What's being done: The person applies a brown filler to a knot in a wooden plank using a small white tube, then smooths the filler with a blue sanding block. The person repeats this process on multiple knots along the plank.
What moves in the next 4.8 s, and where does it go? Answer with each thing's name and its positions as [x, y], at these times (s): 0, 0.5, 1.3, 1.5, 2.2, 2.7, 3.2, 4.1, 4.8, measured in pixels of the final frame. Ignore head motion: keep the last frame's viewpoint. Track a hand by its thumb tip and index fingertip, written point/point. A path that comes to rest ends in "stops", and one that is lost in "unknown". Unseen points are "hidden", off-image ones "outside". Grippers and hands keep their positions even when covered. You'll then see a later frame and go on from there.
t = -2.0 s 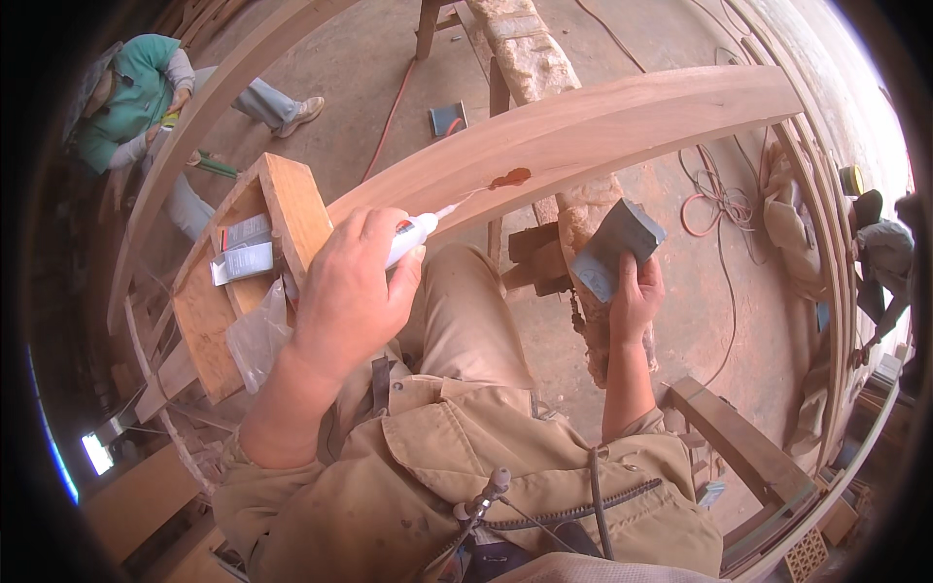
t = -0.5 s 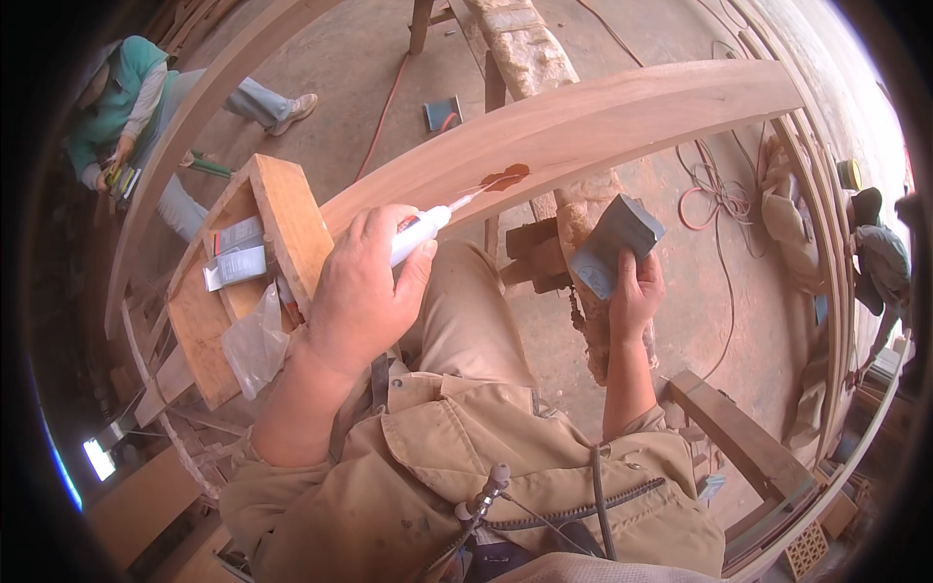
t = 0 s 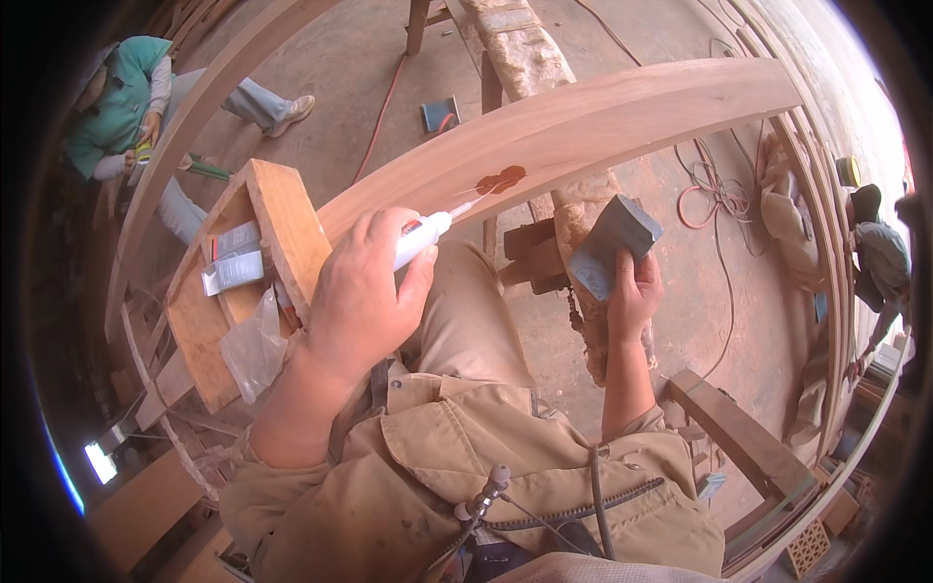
small white glue bottle with thin nozzle: [421, 238] [402, 238] [196, 335] [172, 356] [173, 401] [168, 385] [215, 366] [383, 268] [381, 261]
folded blue sandpaper: [614, 245] [616, 245] [254, 300] [194, 328] [176, 362] [183, 338] [277, 321] [436, 253] [433, 242]
left hand: [424, 250]/[414, 222] [407, 246]/[394, 217] [207, 344]/[211, 317] [184, 347]/[181, 343] [175, 388]/[174, 390] [175, 358]/[175, 349] [254, 344]/[241, 345] [415, 258]/[400, 271] [414, 250]/[401, 264]
right hand: [623, 249]/[623, 234] [623, 248]/[623, 234] [257, 292]/[264, 279] [164, 297]/[196, 315] [201, 268]/[210, 261] [527, 169]/[523, 160] [542, 166]/[538, 144] [527, 225]/[514, 206] [527, 224]/[518, 207]

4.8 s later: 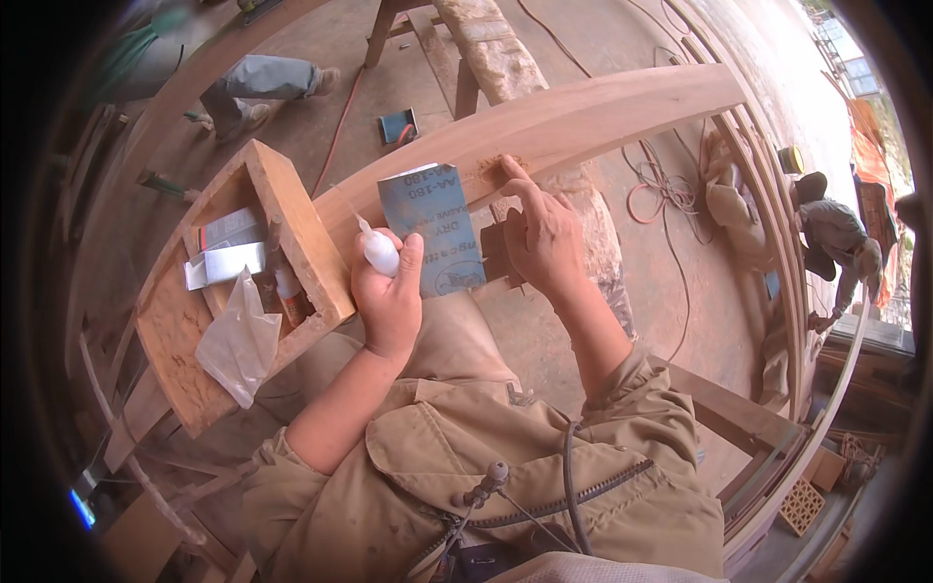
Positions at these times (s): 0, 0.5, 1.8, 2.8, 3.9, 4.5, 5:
small white glue bottle with thin nozzle: [380, 251] [382, 251] [402, 248] [413, 254] [397, 224] [385, 219] [386, 219]
folded blue sandpaper: [433, 230] [433, 229] [524, 161] [497, 170] [519, 150] [501, 169] [471, 198]
left hand: [415, 238]/[400, 254] [416, 237]/[400, 254] [434, 242]/[419, 251] [438, 236]/[421, 244] [432, 211]/[421, 221] [421, 208]/[414, 219] [420, 208]/[414, 220]
right hand: [517, 213]/[510, 196] [528, 170]/[536, 156] [532, 177]/[533, 160] [502, 196]/[488, 172] [522, 169]/[519, 153] [515, 187]/[503, 171] [481, 217]/[467, 197]

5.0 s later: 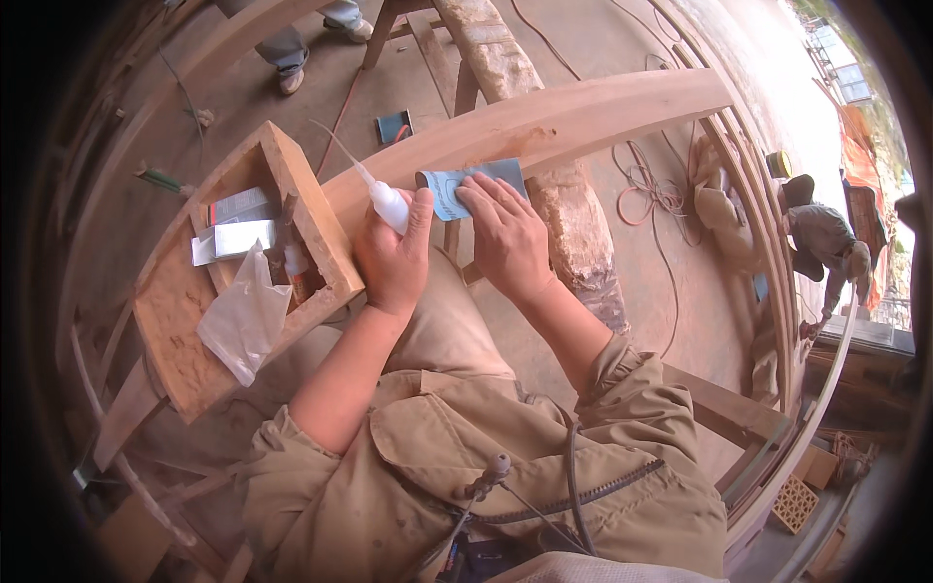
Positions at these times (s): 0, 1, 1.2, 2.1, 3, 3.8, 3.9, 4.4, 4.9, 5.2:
folded blue sandpaper: [471, 188] [510, 144] [515, 140] [480, 155] [488, 186] [467, 175] [505, 152] [462, 182] [526, 153] [507, 154]
right hand: [480, 206]/[468, 186] [516, 167]/[506, 154] [521, 163]/[514, 149] [505, 154]/[501, 147] [503, 205]/[470, 176] [478, 198]/[470, 168] [495, 183]/[491, 156] [461, 207]/[454, 176] [511, 172]/[513, 151] [504, 173]/[499, 152]

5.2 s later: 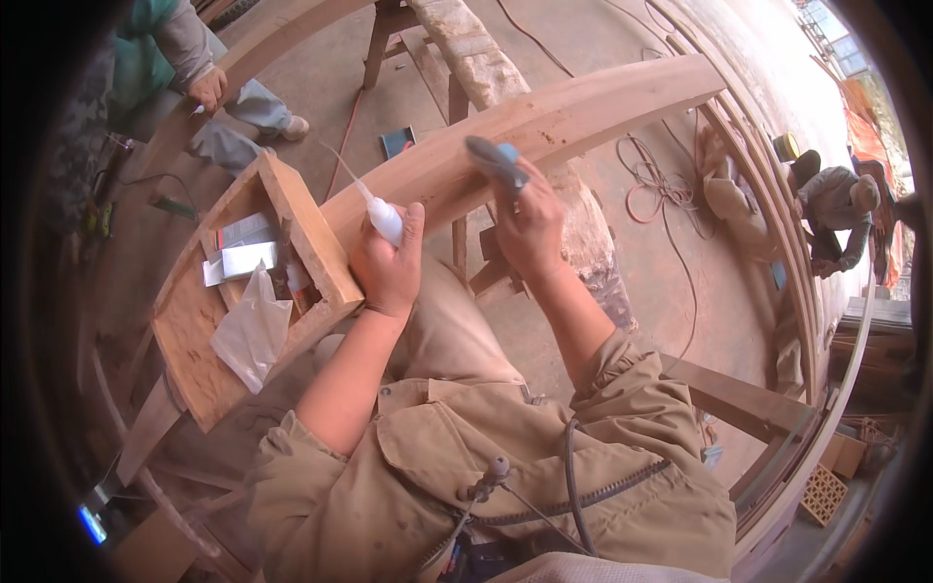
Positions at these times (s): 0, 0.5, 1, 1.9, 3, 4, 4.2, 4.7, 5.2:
small white glue bottle with thin nozzle: [385, 220] [379, 224] [380, 226] [395, 228] [401, 235] [397, 237] [397, 235] [409, 231] [409, 227]
folded blue sandpaper: [497, 162] [517, 152] [496, 169] [520, 159] [526, 175] [490, 184] [516, 176] [468, 198] [476, 195]
left hand: [416, 206]/[405, 221] [414, 209]/[403, 222] [415, 211]/[404, 224] [427, 212]/[417, 223] [434, 217]/[420, 228] [433, 220]/[418, 230] [435, 220]/[418, 232] stops
right hand: [496, 180]/[488, 160] [505, 177]/[504, 161] [483, 188]/[481, 171] [511, 179]/[517, 159] [546, 196]/[514, 174] [497, 201]/[474, 175] [519, 195]/[498, 162] [465, 222]/[443, 189] [482, 219]/[455, 188]

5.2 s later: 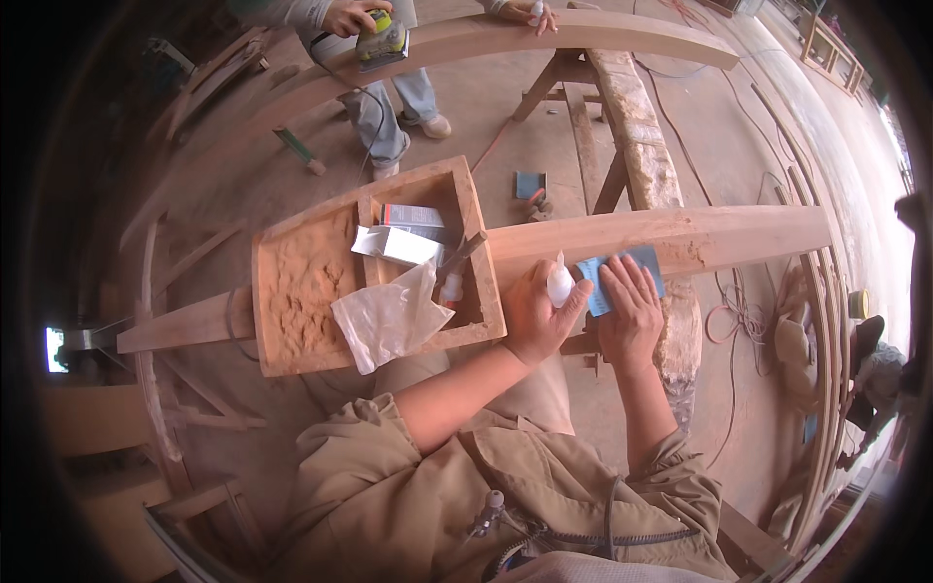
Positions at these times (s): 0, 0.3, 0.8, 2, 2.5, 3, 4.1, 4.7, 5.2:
small white glue bottle with thin nozzle: [560, 284] [562, 285] [547, 288] [535, 284] [541, 286] stops
folded blue sandpaper: [620, 278] [611, 278] [646, 275] [618, 272] [681, 278] [670, 278] [659, 274] [739, 258] [633, 236]
left hand: [591, 284]/[563, 287] [590, 283]/[566, 280] [582, 286]/[562, 289] [568, 279]/[557, 280] [579, 285]/[558, 286] stops
right hand: [615, 301]/[605, 265] [600, 301]/[595, 267] [634, 293]/[636, 266] [603, 283]/[605, 266] [672, 298]/[664, 277] [665, 301]/[652, 276] [647, 291]/[647, 265] [747, 250]/[748, 245] [654, 261]/[651, 260]

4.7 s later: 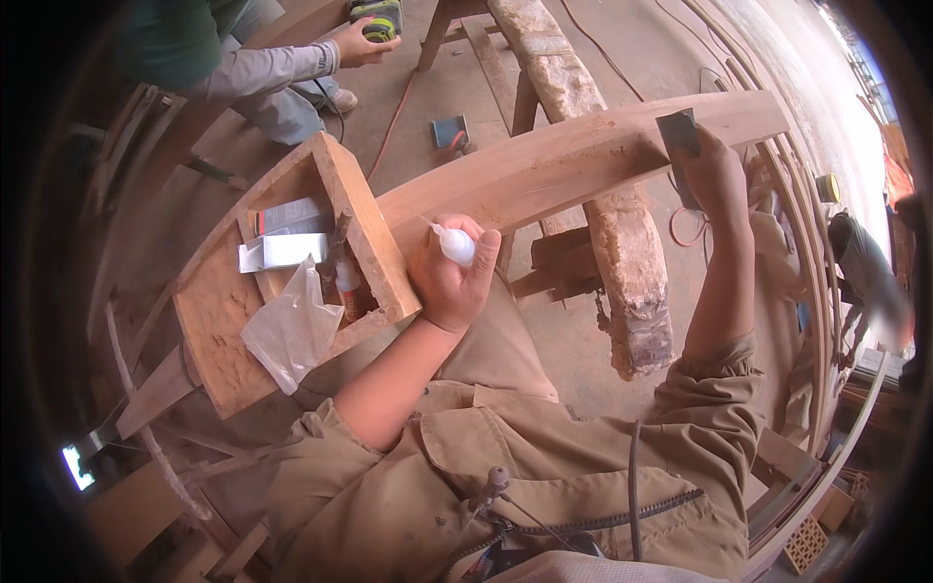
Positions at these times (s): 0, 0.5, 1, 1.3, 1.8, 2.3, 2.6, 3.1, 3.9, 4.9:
small white glue bottle with thin nozzle: [456, 245] [451, 247] [453, 248] [452, 249] [452, 250] [443, 250] [451, 239] [447, 217] [523, 223] [527, 217]
folded blue sandpaper: [681, 152] [543, 155] [519, 153] [537, 139] [560, 193] [544, 203] [636, 146] [605, 173] [668, 219] [658, 217]
left hand: [496, 233]/[472, 238] [492, 233]/[469, 239] [496, 237]/[471, 242] [495, 236]/[470, 241] [495, 237]/[468, 240] [481, 236]/[463, 242] [487, 227]/[460, 231] [478, 220]/[467, 214] [533, 226]/[515, 232] [540, 213]/[516, 219]
right hand: [688, 141]/[688, 135] [575, 178]/[572, 177] [559, 173]/[551, 172] [559, 166]/[564, 174] [549, 213]/[544, 179] [534, 220]/[526, 189] [636, 161]/[633, 144] [597, 186]/[594, 161] [659, 229]/[660, 222] [648, 233]/[651, 223]

